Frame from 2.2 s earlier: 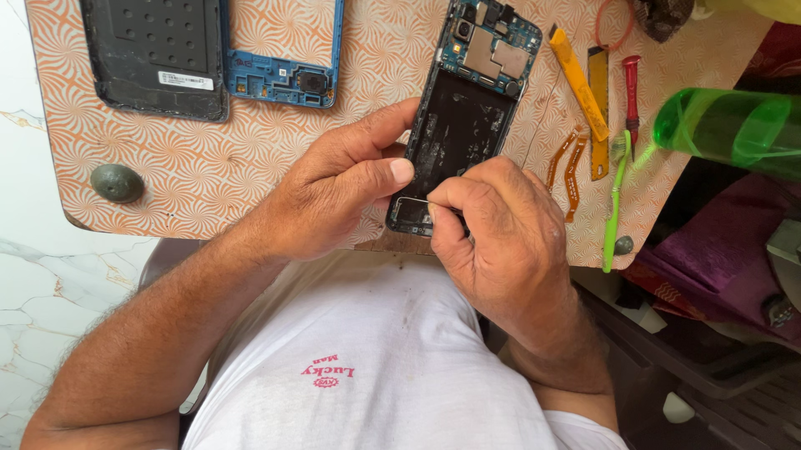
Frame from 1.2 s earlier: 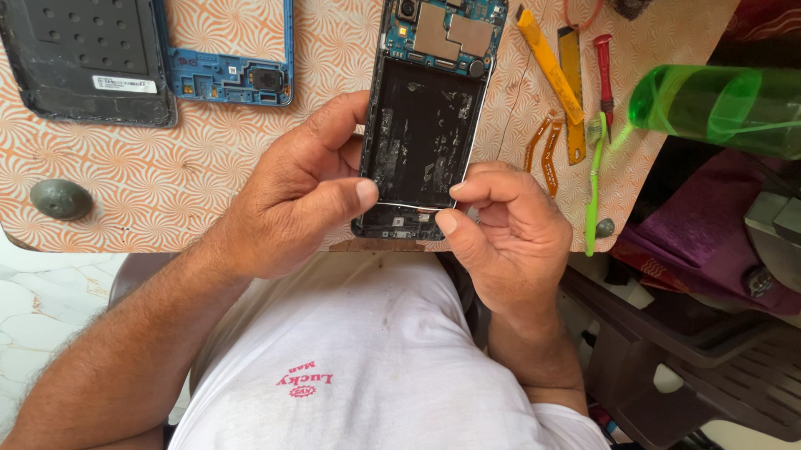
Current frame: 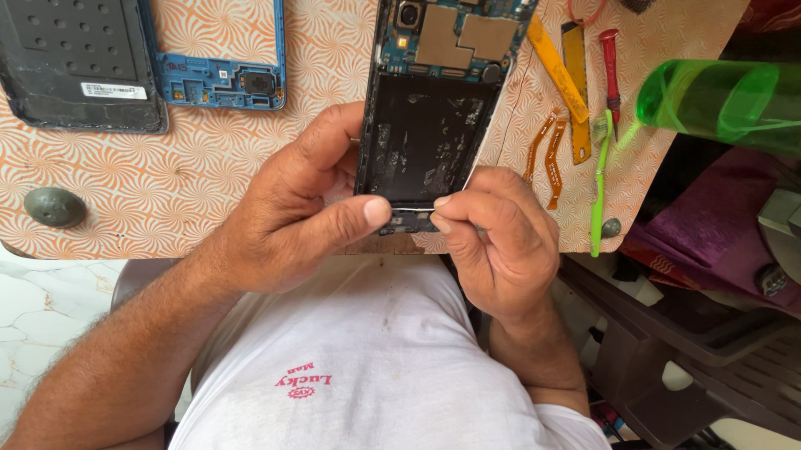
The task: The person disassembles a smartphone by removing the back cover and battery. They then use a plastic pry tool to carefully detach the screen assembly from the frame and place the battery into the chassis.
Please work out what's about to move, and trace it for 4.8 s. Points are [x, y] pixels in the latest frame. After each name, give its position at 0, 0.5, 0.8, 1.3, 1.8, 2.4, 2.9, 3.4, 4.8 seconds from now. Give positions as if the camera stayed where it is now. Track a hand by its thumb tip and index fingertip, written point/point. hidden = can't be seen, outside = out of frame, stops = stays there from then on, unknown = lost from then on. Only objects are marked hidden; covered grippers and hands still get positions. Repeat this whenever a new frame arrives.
open smartphone chassis: [433, 110] [448, 119] [429, 116] [434, 105] [432, 108] [427, 103] [426, 105] [427, 102] [430, 114]
left hand: [376, 212]/[392, 124] [373, 204]/[413, 142] [386, 227]/[395, 119] [380, 205]/[394, 123] [384, 205]/[395, 132] [378, 195]/[386, 133] [385, 201]/[390, 135] [387, 199]/[381, 136] [394, 189]/[384, 151]
right hand: [431, 215]/[448, 200] [435, 215]/[454, 204] [428, 218]/[448, 206] [435, 206]/[457, 191] [422, 204]/[442, 194] [427, 212]/[448, 196] [431, 213]/[443, 200] [420, 201]/[435, 195] [407, 209]/[415, 204]

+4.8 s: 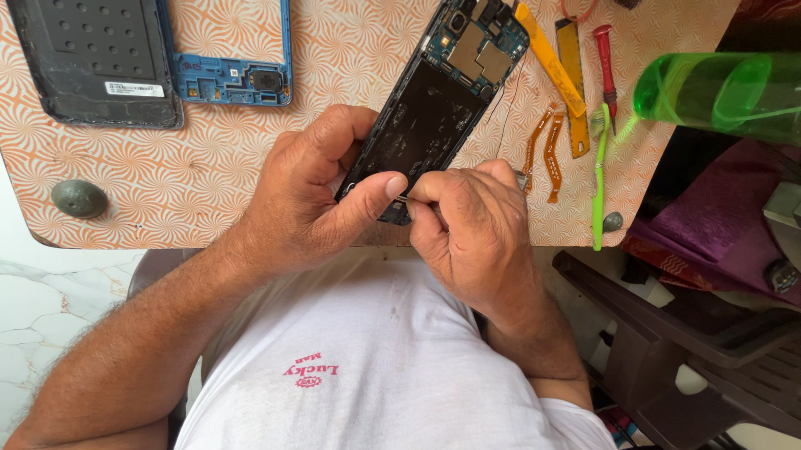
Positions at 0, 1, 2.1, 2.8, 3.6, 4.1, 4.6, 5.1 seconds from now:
open smartphone chassis: [432, 108] [434, 103] [421, 101] [403, 88] [387, 61] [389, 67] [400, 83] [405, 101]
yellow utility knife: [549, 60] [549, 60] [549, 60] [549, 60] [549, 60] [549, 60] [552, 44] [575, 177]
left hand: [397, 180]/[387, 144] [399, 174]/[389, 138] [386, 195]/[391, 138] [388, 200]/[389, 123] [391, 169]/[386, 93] [374, 159]/[370, 79] [375, 164]/[375, 58] [366, 178]/[383, 85]
right hand: [410, 201]/[418, 195] [413, 188]/[421, 196] [437, 199]/[451, 162] [443, 191]/[447, 151] [529, 196]/[540, 192] [626, 153]/[651, 137] [578, 81]/[618, 41] [565, 211]/[572, 199]

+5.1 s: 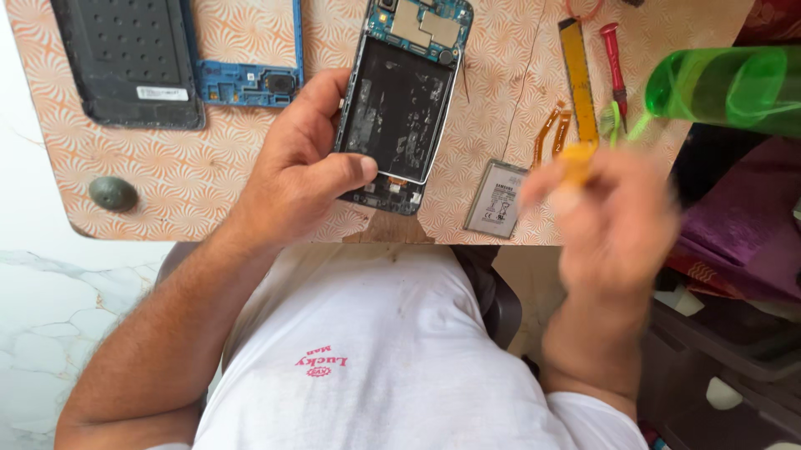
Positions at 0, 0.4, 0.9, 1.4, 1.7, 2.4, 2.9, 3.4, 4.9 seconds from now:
yellow utility knife: [577, 162] [485, 244] [472, 222] [472, 219] [470, 218] [474, 219] [476, 217] [472, 222] [469, 210]
left hand: [367, 168]/[381, 80] [375, 181]/[379, 90] [379, 176]/[380, 87] [382, 179]/[382, 91] [379, 180]/[382, 91] [383, 183]/[386, 100] stops
right hand: [564, 195]/[572, 183] [476, 247]/[489, 225] [475, 233]/[485, 207] [474, 227]/[483, 203] [476, 227]/[479, 202] [483, 228]/[488, 203] [482, 227]/[487, 203] [476, 232]/[486, 208] [474, 220]/[477, 192]

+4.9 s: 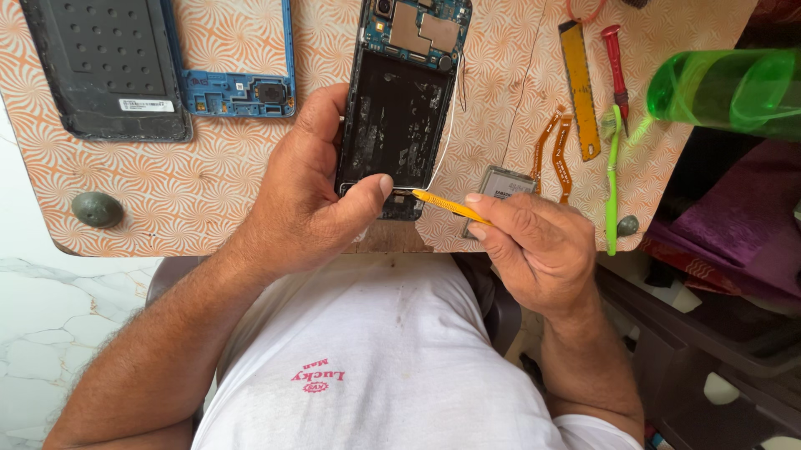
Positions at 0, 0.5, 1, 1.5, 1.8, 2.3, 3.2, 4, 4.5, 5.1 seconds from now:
yellow utility knife: [466, 212] [463, 214] [462, 215] [464, 217] [530, 199] [471, 161] [480, 182] [486, 175] [484, 171] [485, 140]
left hand: [381, 182]/[378, 93] [382, 183]/[378, 93] [382, 189]/[377, 96] [380, 193]/[379, 93] [378, 192]/[375, 90] [373, 195]/[373, 94] [353, 196]/[370, 87] [374, 189]/[370, 87] stops
right hand: [471, 222]/[475, 193] [473, 224]/[478, 198] [470, 224]/[475, 200] [475, 224]/[480, 206] [483, 211]/[499, 197] [413, 186]/[445, 165] [417, 198]/[448, 174] [437, 193]/[454, 163] [429, 195]/[451, 148] [428, 178]/[448, 134]

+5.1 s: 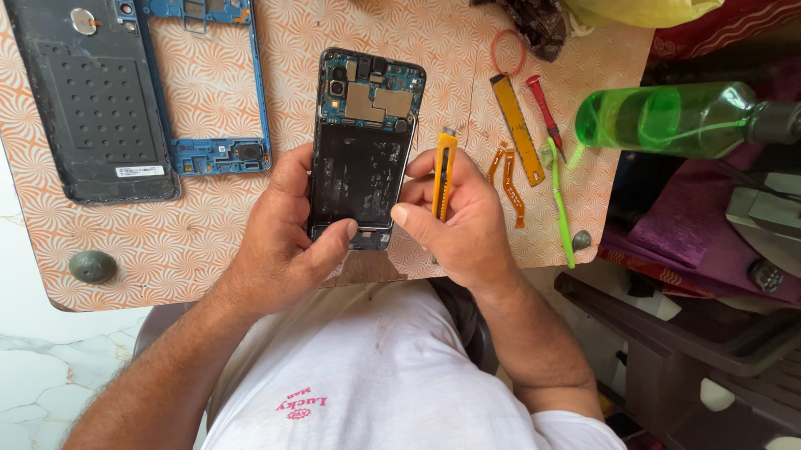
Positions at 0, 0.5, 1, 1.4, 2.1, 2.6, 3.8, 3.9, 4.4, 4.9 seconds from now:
open smartphone chassis: [364, 150] [370, 153] [374, 155] [375, 154] [381, 158] [379, 156] [381, 151] [384, 151] [384, 149] [374, 158]
yellow utility knife: [444, 177] [449, 165] [454, 161] [465, 171] [472, 171] [467, 173] [469, 181] [471, 180] [469, 182] [457, 191]
left hand: [350, 228]/[338, 145] [353, 231]/[346, 151] [355, 233]/[349, 150] [352, 233]/[349, 151] [356, 236]/[352, 150] [356, 232]/[344, 144] [339, 227]/[348, 135] [339, 233]/[348, 137] [340, 231]/[346, 130] [354, 223]/[360, 164]
right hand: [399, 213]/[413, 175] [410, 200]/[410, 192] [410, 202]/[418, 196] [425, 201]/[420, 203] [422, 197]/[424, 198] [411, 213]/[409, 189] [413, 222]/[415, 182] [413, 222]/[415, 182] [413, 223]/[409, 176] [408, 229]/[403, 194]

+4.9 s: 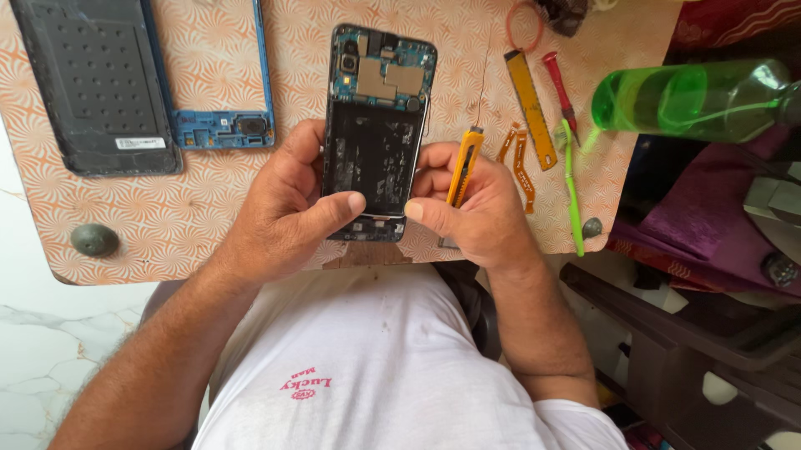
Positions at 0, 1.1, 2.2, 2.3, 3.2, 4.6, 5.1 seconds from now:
open smartphone chassis: [378, 132] [360, 135] [357, 125] [357, 129] [345, 127] [349, 115] [351, 112]
yellow utility knife: [464, 169] [542, 165] hidden hidden [524, 165] stops
small blue circuit board: hidden hidden [452, 95] [453, 118] [467, 166] [391, 208] [389, 209]
left hand: [355, 201]/[363, 138] [341, 177]/[351, 128] [338, 174]/[346, 126] [339, 174]/[347, 126] [340, 172]/[342, 121] [358, 184]/[343, 117] [361, 187]/[342, 116]
right hand: [412, 208]/[408, 172] [501, 179]/[521, 163] [454, 128]/[464, 68] [453, 141]/[454, 91] [467, 183]/[496, 141] [390, 223]/[387, 215] [387, 225]/[386, 217]

